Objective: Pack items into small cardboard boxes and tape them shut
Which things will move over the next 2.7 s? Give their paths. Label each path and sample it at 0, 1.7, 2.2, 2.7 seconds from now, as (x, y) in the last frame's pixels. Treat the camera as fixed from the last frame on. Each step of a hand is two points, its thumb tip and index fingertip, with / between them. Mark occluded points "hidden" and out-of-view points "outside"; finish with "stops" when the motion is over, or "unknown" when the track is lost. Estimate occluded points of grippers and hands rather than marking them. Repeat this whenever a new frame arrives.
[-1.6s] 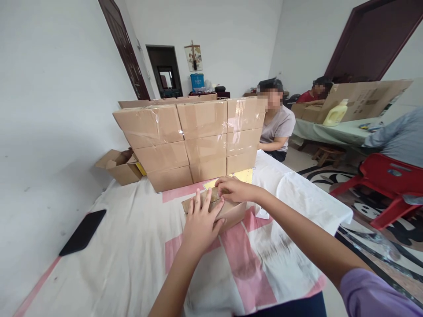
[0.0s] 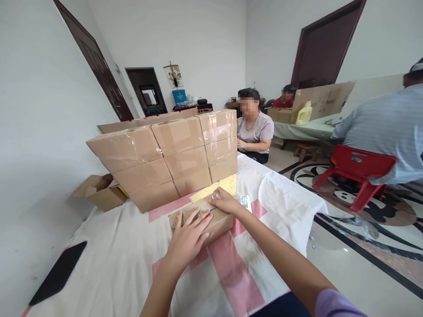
small brown cardboard box: (206, 220) (289, 185) (258, 165) (248, 161)
left hand: (204, 232)/(213, 216) (186, 253)/(182, 236) unknown
right hand: (209, 201)/(213, 196) (290, 210)/(318, 197) (256, 179)/(275, 169) (244, 169)/(252, 167)

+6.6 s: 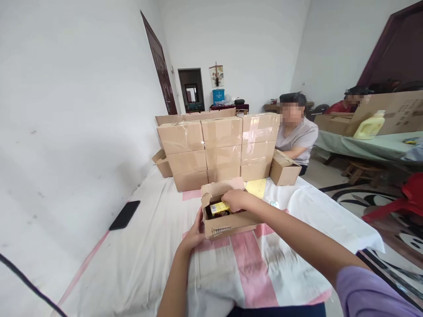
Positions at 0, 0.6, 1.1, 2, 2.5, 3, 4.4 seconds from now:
small cardboard box with tape-covered flaps: (227, 214) (227, 213) (230, 211) (229, 213) (236, 211) (226, 205) (222, 201)
left hand: (213, 235)/(203, 205) (214, 235)/(203, 206) (214, 224)/(209, 205) (207, 207)/(207, 200) (222, 215)/(221, 204) (239, 208)/(242, 196) (239, 203)/(242, 196)
right hand: (234, 212)/(226, 208) (225, 212)/(219, 205) (254, 195)/(246, 189) (254, 202)/(250, 189) (266, 207)/(255, 199) (263, 215)/(255, 212) (250, 216)/(248, 206)

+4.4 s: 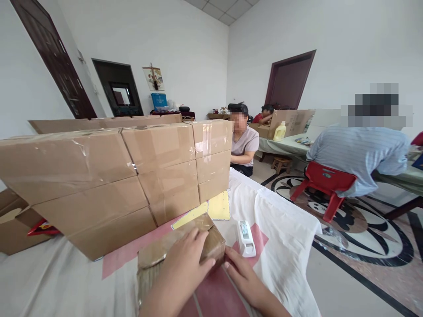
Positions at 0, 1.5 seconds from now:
left hand: (208, 255)/(209, 236) (205, 238)/(203, 243)

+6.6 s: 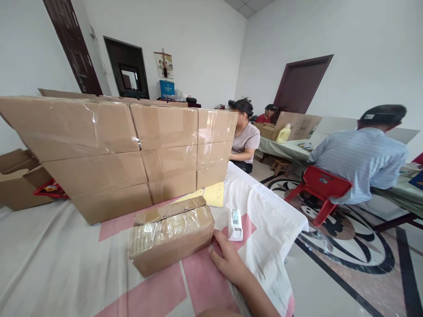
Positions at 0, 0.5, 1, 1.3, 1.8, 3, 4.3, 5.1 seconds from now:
right hand: (212, 252)/(205, 233) (213, 253)/(205, 234) (221, 249)/(213, 241) (264, 230)/(258, 227) (240, 206)/(238, 209) (253, 203)/(251, 206) (241, 221)/(241, 222) (243, 226)/(242, 233)

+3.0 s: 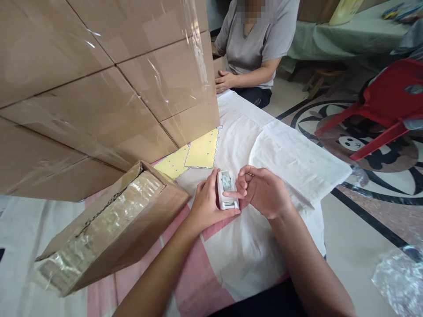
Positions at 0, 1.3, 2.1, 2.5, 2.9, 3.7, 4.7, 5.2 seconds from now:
left hand: (237, 211)/(218, 168) (238, 209)/(223, 169) (230, 206)/(225, 171) (232, 205)/(223, 171) (238, 211)/(224, 171) (237, 209)/(224, 172) unknown
right hand: (249, 170)/(245, 176) (229, 194)/(229, 196) (231, 202)/(230, 210) (225, 217)/(223, 223) (241, 193)/(226, 191) (227, 197)/(229, 204) (229, 196)/(228, 203) (228, 195)/(228, 201)

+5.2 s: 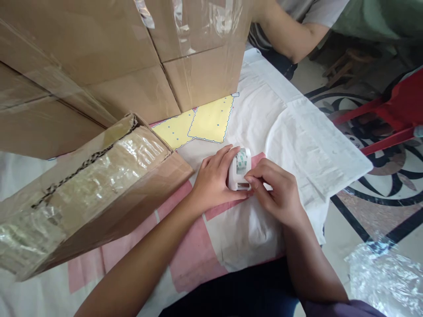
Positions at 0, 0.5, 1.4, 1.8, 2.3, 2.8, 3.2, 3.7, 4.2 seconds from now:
white tape dispenser: (240, 169) (238, 170) (243, 177) (240, 177) (241, 178) (241, 173) stops
right hand: (251, 176)/(249, 183) (251, 188)/(244, 189) (254, 189)/(247, 193) (245, 190)/(246, 195) (248, 191)/(249, 195) (244, 201)/(254, 193) (243, 198)/(250, 196) (243, 203)/(253, 201) (243, 203)/(252, 204)

